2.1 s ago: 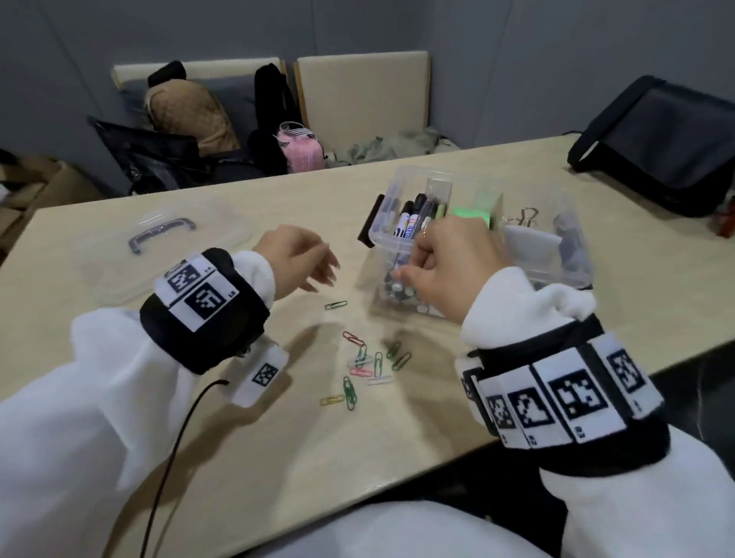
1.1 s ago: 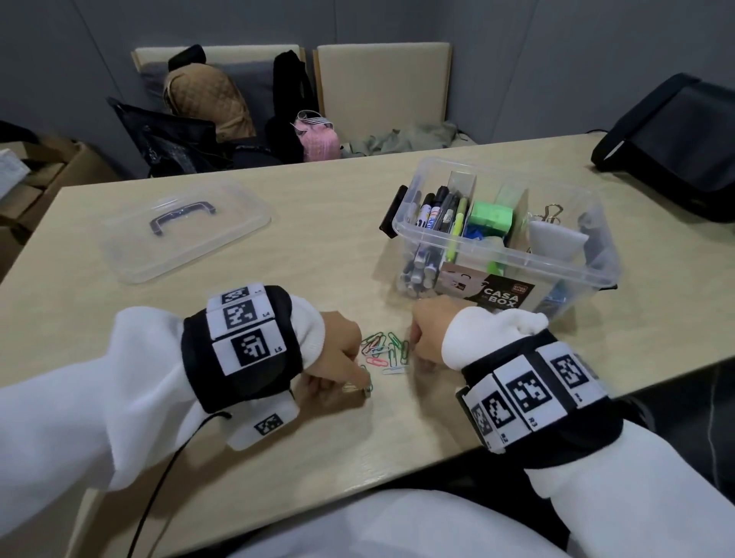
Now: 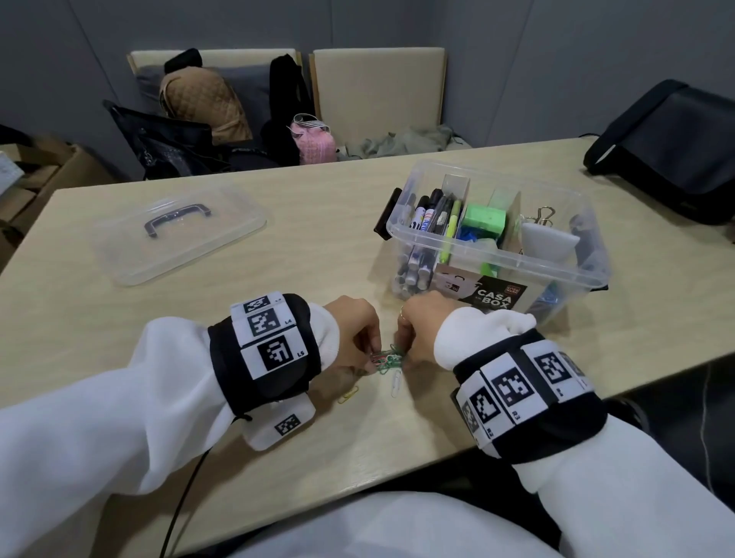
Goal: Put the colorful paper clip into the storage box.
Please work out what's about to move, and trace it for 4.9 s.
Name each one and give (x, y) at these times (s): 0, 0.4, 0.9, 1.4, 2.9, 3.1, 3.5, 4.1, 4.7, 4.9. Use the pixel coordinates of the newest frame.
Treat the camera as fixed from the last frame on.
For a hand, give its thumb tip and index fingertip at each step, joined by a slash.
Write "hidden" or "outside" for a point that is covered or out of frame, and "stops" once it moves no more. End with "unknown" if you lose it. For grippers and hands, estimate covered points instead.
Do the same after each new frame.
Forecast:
larger bunch of colorful paper clips: (388, 360) (383, 357) (379, 354) (381, 357) (378, 361) (378, 361) (380, 359) (381, 357) (384, 324) (400, 293)
yellow paper clip: (348, 394) (348, 394) (348, 394) (347, 403) (373, 385) (377, 383) hidden hidden (372, 375) (372, 375)
left hand: (376, 367)/(377, 349) (377, 359)/(368, 350) (363, 346)/(366, 342) (348, 421)/(349, 336) (381, 410)/(370, 345) (372, 384)/(372, 348) (371, 370)/(371, 355) (370, 368)/(368, 358) (367, 327)/(359, 320) (385, 291)/(375, 283)
right hand: (404, 364)/(402, 346) (404, 348)/(398, 339) (409, 343)/(394, 332) (401, 371)/(404, 334) (381, 409)/(395, 339) (390, 384)/(393, 346) (397, 359)/(392, 346) (398, 355)/(392, 341) (409, 337)/(404, 330) (424, 314)/(424, 308)

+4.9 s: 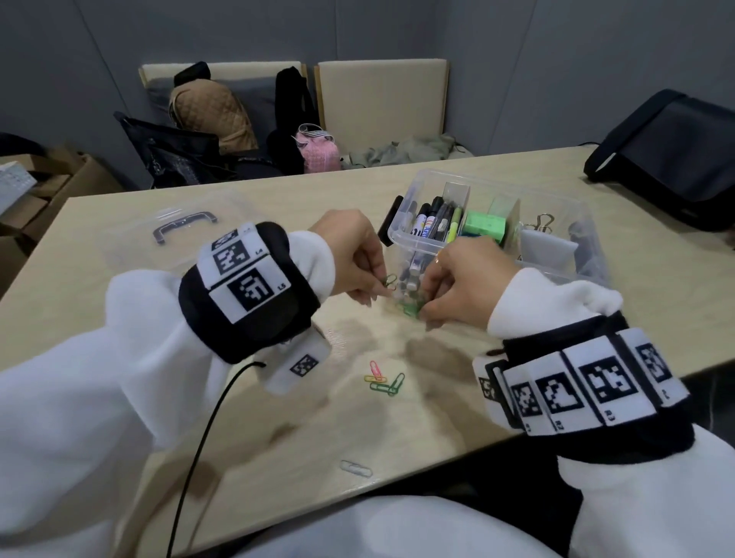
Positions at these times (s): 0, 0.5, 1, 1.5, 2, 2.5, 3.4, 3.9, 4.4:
larger bunch of colorful paper clips: (401, 298) (554, 248) (564, 248) hidden hidden hidden hidden hidden hidden
left hand: (386, 296)/(376, 288) (536, 261)/(526, 252) (549, 252)/(540, 247) (556, 239)/(540, 252) (437, 239)/(430, 257) (354, 453)/(345, 345) (372, 404)/(378, 339) (370, 376)/(374, 361) (375, 370)/(372, 365)
right hand: (424, 318)/(424, 313) (565, 266)/(574, 258) (566, 264)/(584, 261) (567, 255)/(578, 258) (502, 252)/(521, 257) (379, 415)/(418, 376) (387, 405)/(404, 364) (388, 388)/(391, 370) (392, 381)/(389, 362)

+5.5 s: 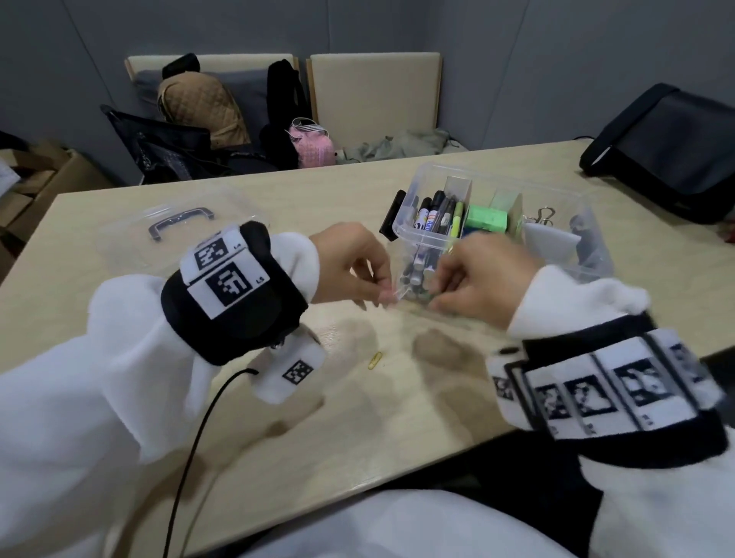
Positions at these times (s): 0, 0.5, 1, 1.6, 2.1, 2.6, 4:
smaller bunch of colorful paper clips: (410, 295) (577, 225) hidden hidden hidden hidden hidden
clear plastic lid with dark handle: (181, 231) (181, 231) (181, 231) (181, 231) (184, 235) (275, 268) (242, 142)
left hand: (393, 301)/(379, 300) (553, 232)/(535, 236) (560, 229)/(535, 242) (350, 234)/(352, 207) (313, 261)/(271, 244) (342, 324)/(325, 311) (226, 171)/(226, 143)
right hand: (428, 311)/(433, 310) (577, 235)/(589, 232) (568, 219)/(590, 241) (391, 360)/(385, 347) (400, 479)/(349, 357) (414, 464)/(393, 455) (422, 217)/(426, 230)

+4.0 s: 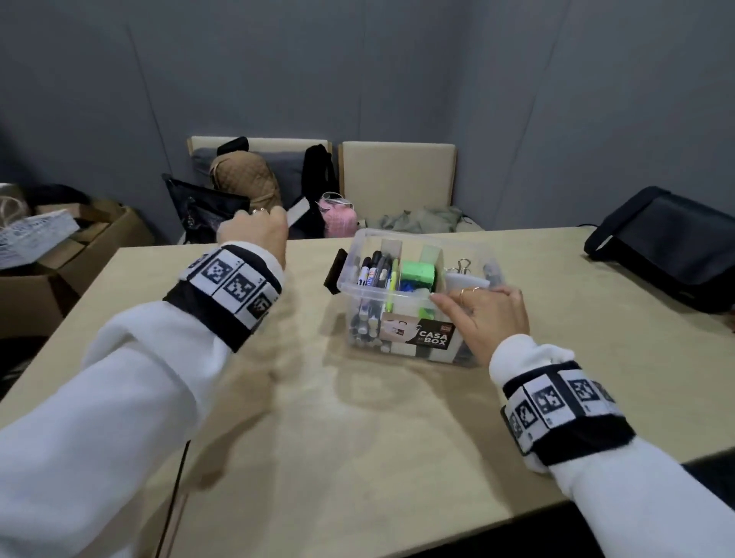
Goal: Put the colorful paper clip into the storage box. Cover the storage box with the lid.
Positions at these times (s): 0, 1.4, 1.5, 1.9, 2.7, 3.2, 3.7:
clear plastic lid with dark handle: (287, 219) (427, 273) (426, 273) (414, 266) (466, 275) (468, 267) (468, 265)
left hand: (274, 244)/(277, 222) (339, 238)/(300, 229) (343, 232)/(314, 220) (345, 247)/(338, 242) (409, 241)/(383, 256) (402, 246)/(390, 250) (422, 252)/(414, 232)
right hand: (439, 294)/(442, 304) (469, 270)/(479, 253) (462, 268)/(469, 251) (456, 254)/(447, 241) (533, 275)/(547, 302) (539, 301)/(544, 304) (478, 270)/(525, 257)

